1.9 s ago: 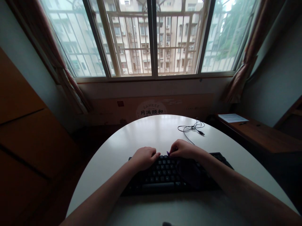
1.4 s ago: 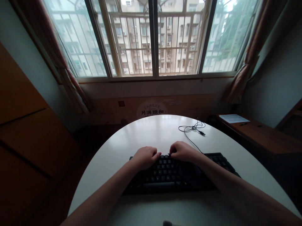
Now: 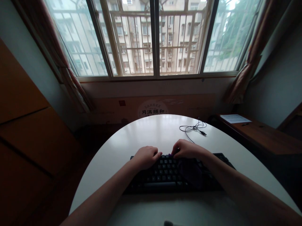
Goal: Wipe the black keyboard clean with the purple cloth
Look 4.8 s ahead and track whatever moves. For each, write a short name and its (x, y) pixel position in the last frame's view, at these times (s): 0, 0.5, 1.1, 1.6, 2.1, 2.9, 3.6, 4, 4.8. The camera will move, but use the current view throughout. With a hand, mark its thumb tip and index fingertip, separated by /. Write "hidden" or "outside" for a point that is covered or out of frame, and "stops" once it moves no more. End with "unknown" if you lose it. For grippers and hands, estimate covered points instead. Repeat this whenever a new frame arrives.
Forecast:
purple cloth: (191, 172) (190, 170) (190, 170) (186, 173) (179, 173) (190, 173) (231, 149) (207, 159) (197, 172)
left hand: (162, 153)/(156, 159) (162, 153)/(156, 159) (154, 146)/(151, 153) (155, 146)/(151, 154) (155, 147)/(151, 154) (154, 147)/(151, 154) (154, 147)/(150, 153) (148, 143)/(144, 150) (177, 160)/(176, 153)
right hand: (175, 158)/(171, 157) (174, 154)/(171, 154) (169, 157)/(164, 154) (165, 158)/(162, 157) (159, 156)/(156, 157) (174, 159)/(170, 157) (239, 124)/(234, 120) (191, 141)/(195, 138) (180, 157)/(182, 152)

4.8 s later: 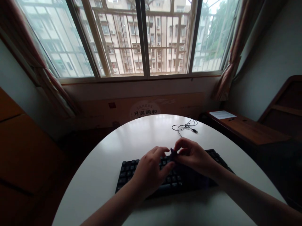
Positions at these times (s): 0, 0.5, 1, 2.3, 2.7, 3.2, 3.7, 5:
purple cloth: (191, 173) (181, 171) (180, 170) (191, 174) (196, 178) stops
left hand: (171, 162)/(169, 155) (169, 156)/(168, 163) (172, 157)/(168, 158) (157, 156)/(157, 153) (158, 156)/(158, 154) stops
right hand: (173, 159)/(175, 153) (176, 164)/(176, 159) (181, 155)/(176, 148) (175, 154)/(173, 156) (174, 159)/(168, 160) (171, 156)/(169, 158) (170, 157)/(168, 159) (172, 156)/(169, 158)

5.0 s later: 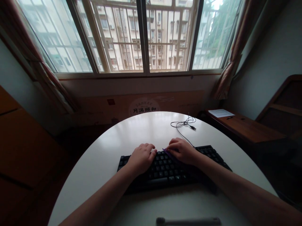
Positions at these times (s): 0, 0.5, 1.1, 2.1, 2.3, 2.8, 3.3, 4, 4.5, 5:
right hand: (169, 151)/(167, 153) (171, 147)/(170, 151) (167, 150)/(169, 151) (173, 150)/(174, 151) (174, 150)/(173, 151) (172, 149)/(173, 151) (173, 150)/(170, 152) (175, 149)/(172, 151) (174, 150)/(173, 151) (174, 151)/(172, 151)

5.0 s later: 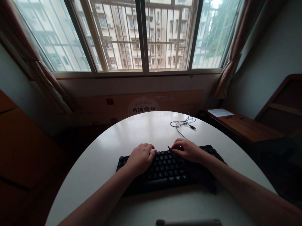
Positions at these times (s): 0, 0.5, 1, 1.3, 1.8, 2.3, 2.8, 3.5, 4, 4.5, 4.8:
purple cloth: (195, 170) (196, 170) (196, 172) (197, 172) (197, 171) (195, 170) (195, 168) (195, 164) (197, 164) (199, 170) (192, 169)
right hand: (173, 151)/(171, 151) (174, 150)/(175, 152) (173, 151)/(170, 152) (173, 152)/(171, 154) (174, 152)/(172, 153) (171, 153)/(172, 151) (172, 153)/(174, 151) (181, 142)/(183, 142) (190, 138)/(194, 134) (190, 147)/(190, 143) (182, 149)/(177, 147)

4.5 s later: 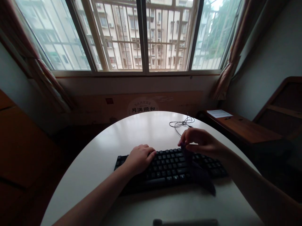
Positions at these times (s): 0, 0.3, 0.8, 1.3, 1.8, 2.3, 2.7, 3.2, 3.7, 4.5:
purple cloth: (196, 169) (190, 169) (191, 174) (184, 175) (185, 175) (184, 176) (184, 178) (183, 178) (184, 177) (192, 172)
left hand: (156, 152)/(156, 154) (156, 152)/(156, 154) (158, 153)/(157, 150) (171, 166)/(169, 157) (169, 161)/(170, 161) (170, 165)/(172, 160) (170, 166)/(173, 161) (168, 164)/(168, 164) (165, 156)/(159, 159) (156, 146)/(155, 148)
right hand: (188, 147)/(188, 143) (180, 150)/(175, 147) (187, 165)/(183, 164) (180, 160)/(174, 154) (176, 169)/(169, 159) (182, 172)/(176, 161) (176, 175)/(170, 166) (172, 168)/(168, 160) (168, 164)/(166, 163) (193, 151)/(191, 150)

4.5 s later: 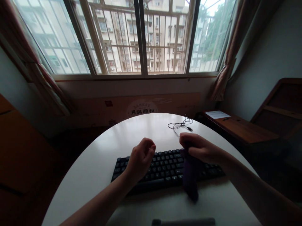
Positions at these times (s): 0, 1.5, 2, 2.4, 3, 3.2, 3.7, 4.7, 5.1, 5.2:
purple cloth: (190, 172) (190, 177) (187, 178) (187, 177) (188, 176) stops
left hand: (155, 147)/(154, 149) (158, 152)/(157, 150) (157, 153)/(157, 151) (159, 153)/(158, 155) stops
right hand: (191, 151)/(189, 150) (183, 153)/(176, 154) (176, 152)/(173, 150) (173, 153)/(170, 149) (181, 153)/(173, 150) (179, 153)/(174, 152) (173, 153)/(173, 152) (173, 151)/(172, 153) (174, 150)/(176, 152) (175, 150)/(177, 152)

